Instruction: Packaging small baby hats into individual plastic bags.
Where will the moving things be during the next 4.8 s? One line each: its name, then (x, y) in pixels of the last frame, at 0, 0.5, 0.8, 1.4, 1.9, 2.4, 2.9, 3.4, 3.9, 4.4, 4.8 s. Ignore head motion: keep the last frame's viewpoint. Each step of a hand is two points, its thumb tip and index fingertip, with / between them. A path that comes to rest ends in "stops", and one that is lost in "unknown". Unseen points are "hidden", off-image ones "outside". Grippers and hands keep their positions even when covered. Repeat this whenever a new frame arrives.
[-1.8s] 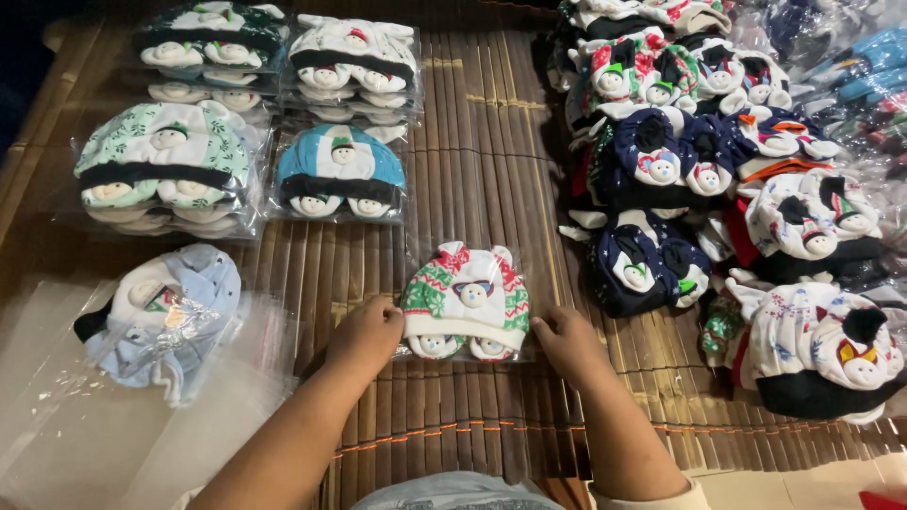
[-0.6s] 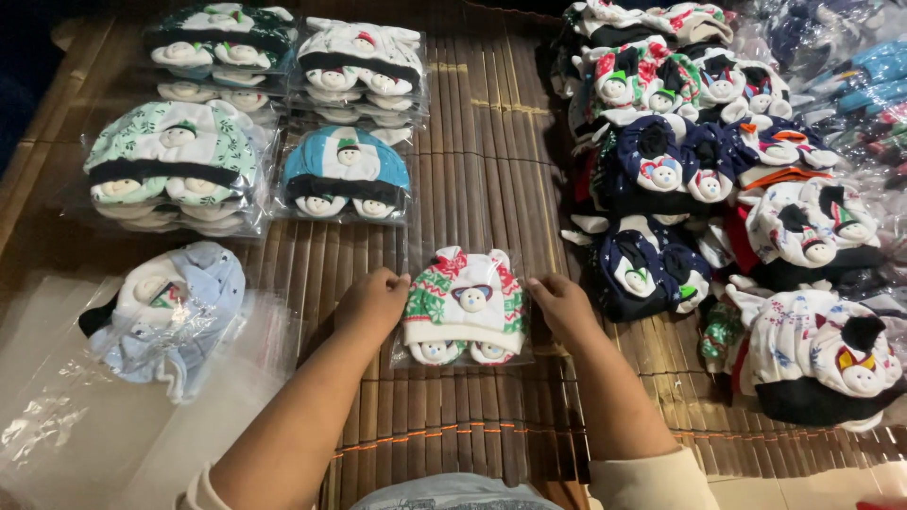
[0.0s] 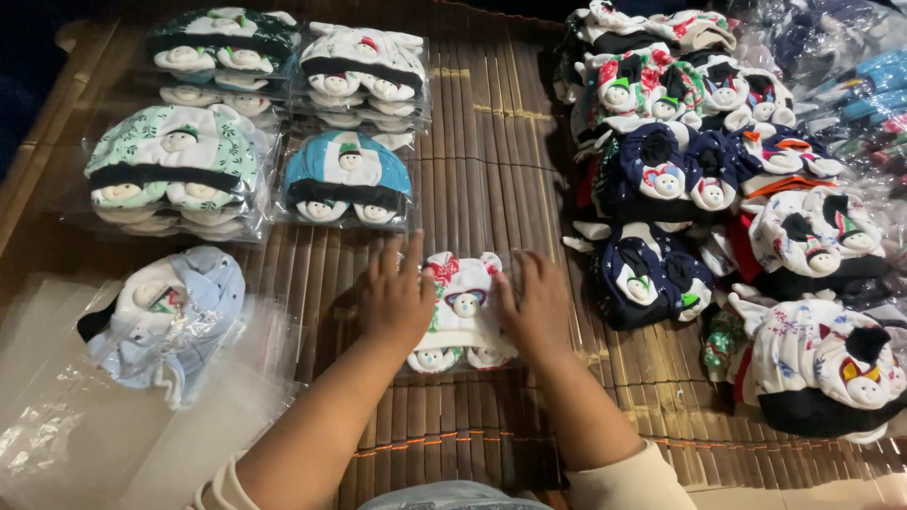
bagged red, green and white baby hat set: (461, 312) (459, 309) (459, 309) (459, 309) (459, 309) (459, 309) (459, 309) (450, 313) (449, 314) (451, 318) (447, 330)
left hand: (427, 276)/(417, 235) (465, 295)/(458, 252) (464, 294)/(457, 252) (459, 292)/(454, 255) (456, 292)/(453, 256) (456, 291)/(451, 253) (429, 275)/(426, 242) (386, 278)/(399, 255) (373, 339)/(393, 356) (398, 328)/(415, 328) (413, 344)/(415, 337)
right hand: (499, 278)/(515, 252) (467, 299)/(464, 260) (466, 298)/(464, 258) (464, 295)/(462, 260) (466, 295)/(462, 262) (463, 293)/(462, 259) (456, 293)/(465, 251) (448, 355)/(445, 291) (450, 374)/(437, 316) (447, 381)/(436, 324) (444, 400)/(433, 338)

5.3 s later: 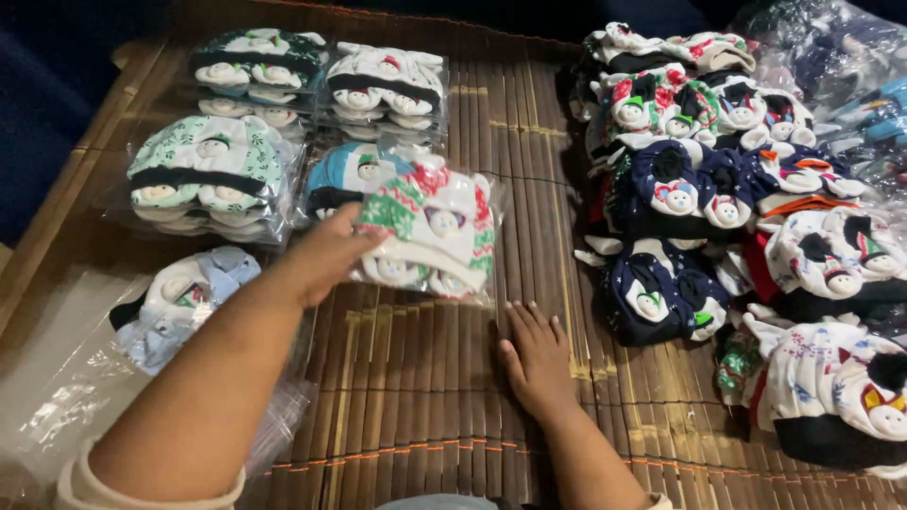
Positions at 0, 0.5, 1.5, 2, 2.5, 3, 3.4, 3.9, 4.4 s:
bagged red, green and white baby hat set: (428, 231) (383, 182) (365, 186) stops
navy star-print baby hat with white ears: (660, 286) (660, 286) (660, 286) (660, 286) (660, 286) (660, 286) (671, 288) (627, 245) (446, 333)
navy baby bootie with snowman face: (645, 290) (645, 290) (645, 290) (645, 290) (645, 290) (645, 290) (655, 293) (628, 221) (427, 339)
navy baby bootie with snowman face: (701, 302) (701, 302) (701, 302) (701, 302) (701, 302) (701, 302) (705, 296) (654, 263) (488, 329)
left hand: (382, 231)/(378, 212) (343, 190)/(334, 184) (393, 231)/(394, 185) (493, 279)/(488, 232) (584, 345)/(584, 308) (630, 300)/(666, 284) (641, 301)/(662, 272) (586, 263)/(619, 222) (397, 382)/(420, 348)
right hand: (502, 344)/(506, 305) (492, 347)/(503, 311) (492, 348)/(501, 313) (568, 351)/(569, 306) (666, 337)/(655, 291) (669, 328)/(668, 297) (698, 341)/(703, 288) (649, 293)/(653, 259) (472, 391)/(473, 348)

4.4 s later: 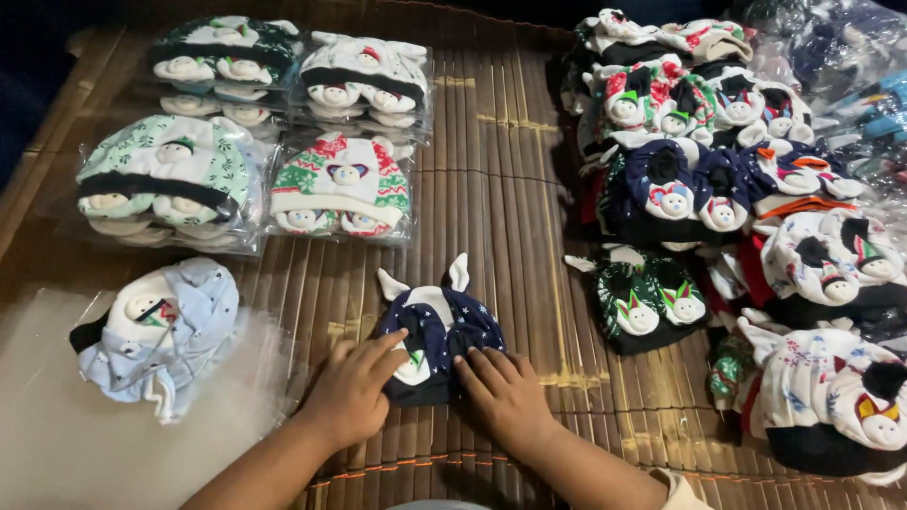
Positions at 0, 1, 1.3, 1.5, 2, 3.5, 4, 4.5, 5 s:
navy star-print baby hat with white ears: (431, 340) (407, 353) (407, 353) (404, 353) (419, 327) (441, 312) stops
navy baby bootie with snowman face: (411, 348) (330, 322) (322, 332) (330, 334) stops
navy baby bootie with snowman face: (473, 341) (506, 323) (500, 329) (501, 327) (501, 327) (553, 305) (466, 330) (480, 349) (480, 360)
left hand: (381, 391)/(404, 356) (329, 337)/(326, 315) (329, 370)/(331, 343) (334, 379)/(330, 339) (370, 379)/(367, 324) (446, 324)/(458, 300) (444, 304)/(450, 282) (451, 342)/(463, 312) (437, 346)/(456, 322)
right hand: (459, 399)/(459, 355) (506, 361)/(508, 320) (472, 390)/(470, 346) (430, 420)/(421, 374) (453, 379)/(440, 335) (568, 329)/(568, 301) (456, 391)/(444, 350) (468, 384)/(469, 349) (495, 365)/(474, 324)

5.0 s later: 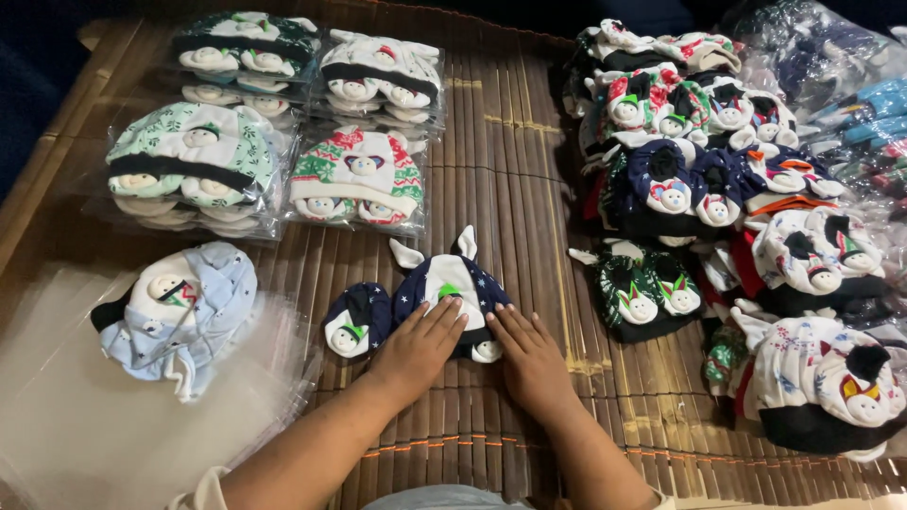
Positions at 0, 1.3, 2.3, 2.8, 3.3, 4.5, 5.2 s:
navy baby bootie with snowman face: (356, 320) (357, 312) (450, 339) (438, 357) (424, 362) (438, 362) (438, 362)
left hand: (450, 335)/(469, 312) (462, 344)/(478, 320) (421, 324)/(428, 315) (428, 331)/(430, 322) (416, 350)/(423, 335) (414, 338)/(419, 326) (456, 320)/(444, 269)
right hand: (507, 355)/(487, 313) (363, 343)/(357, 304) (449, 378)/(440, 348) (448, 378)/(438, 339) (432, 383)/(422, 349) (506, 352)/(505, 337) (463, 317)/(465, 277)

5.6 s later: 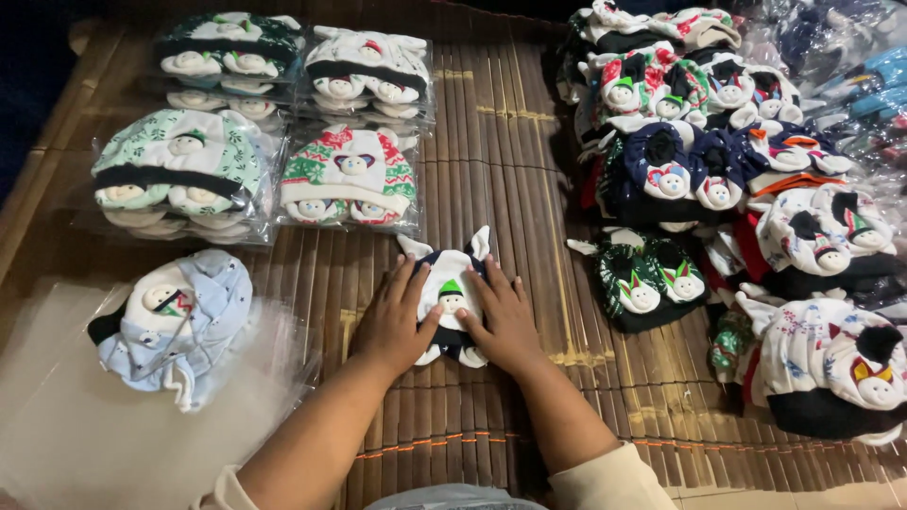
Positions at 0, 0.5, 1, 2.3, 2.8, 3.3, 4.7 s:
navy star-print baby hat with white ears: (451, 299) (445, 297) (449, 298) (469, 301) (464, 303) (464, 303) (478, 297)
navy baby bootie with snowman face: (472, 356) (472, 356) (472, 356) (472, 356) (472, 356) (472, 356) (508, 340)
clear plastic bag: hidden hidden hidden (195, 440) (206, 437) (217, 441) (369, 378)
left hand: (440, 308)/(427, 264) (416, 305)/(372, 301) (428, 306)/(389, 296) (247, 473)/(220, 430) (234, 438)/(225, 426) (281, 431)/(265, 405) (438, 366)/(427, 315)
right hand: (461, 310)/(469, 269) (474, 311)/(514, 314) (472, 312)/(511, 305) (501, 314)/(524, 285) (410, 362)/(414, 326) (307, 395)/(298, 353) (502, 308)/(540, 302)

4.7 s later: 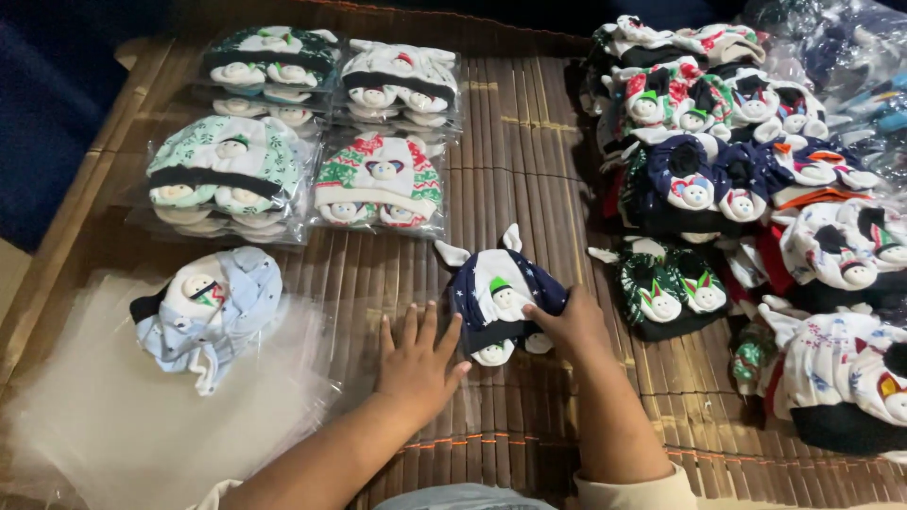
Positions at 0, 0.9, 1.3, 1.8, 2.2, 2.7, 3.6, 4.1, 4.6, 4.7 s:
navy star-print baby hat with white ears: (506, 299) (517, 301) (520, 300) (567, 308) (591, 326) (566, 355) (537, 383) (523, 364) (511, 359) (510, 361)
clear plastic bag: (397, 375) (407, 373) (408, 375) (402, 327) (399, 309) (396, 312) (398, 316) (396, 317) stops
left hand: (465, 366)/(455, 316) (487, 385)/(490, 349) (480, 379)/(449, 343) (471, 360)/(466, 341) (462, 356)/(483, 329) (441, 355)/(454, 334) (450, 359)/(461, 318) (457, 368)/(474, 328) (454, 378)/(441, 343) (449, 372)/(439, 339)
right hand: (529, 311)/(567, 306) (505, 360)/(517, 315) (516, 357)/(498, 323) (578, 350)/(565, 321) (620, 379)/(597, 346) (593, 408)/(576, 376) (589, 409)/(551, 387) (567, 373)/(534, 351) (548, 358)/(535, 337) (544, 360)/(530, 339)

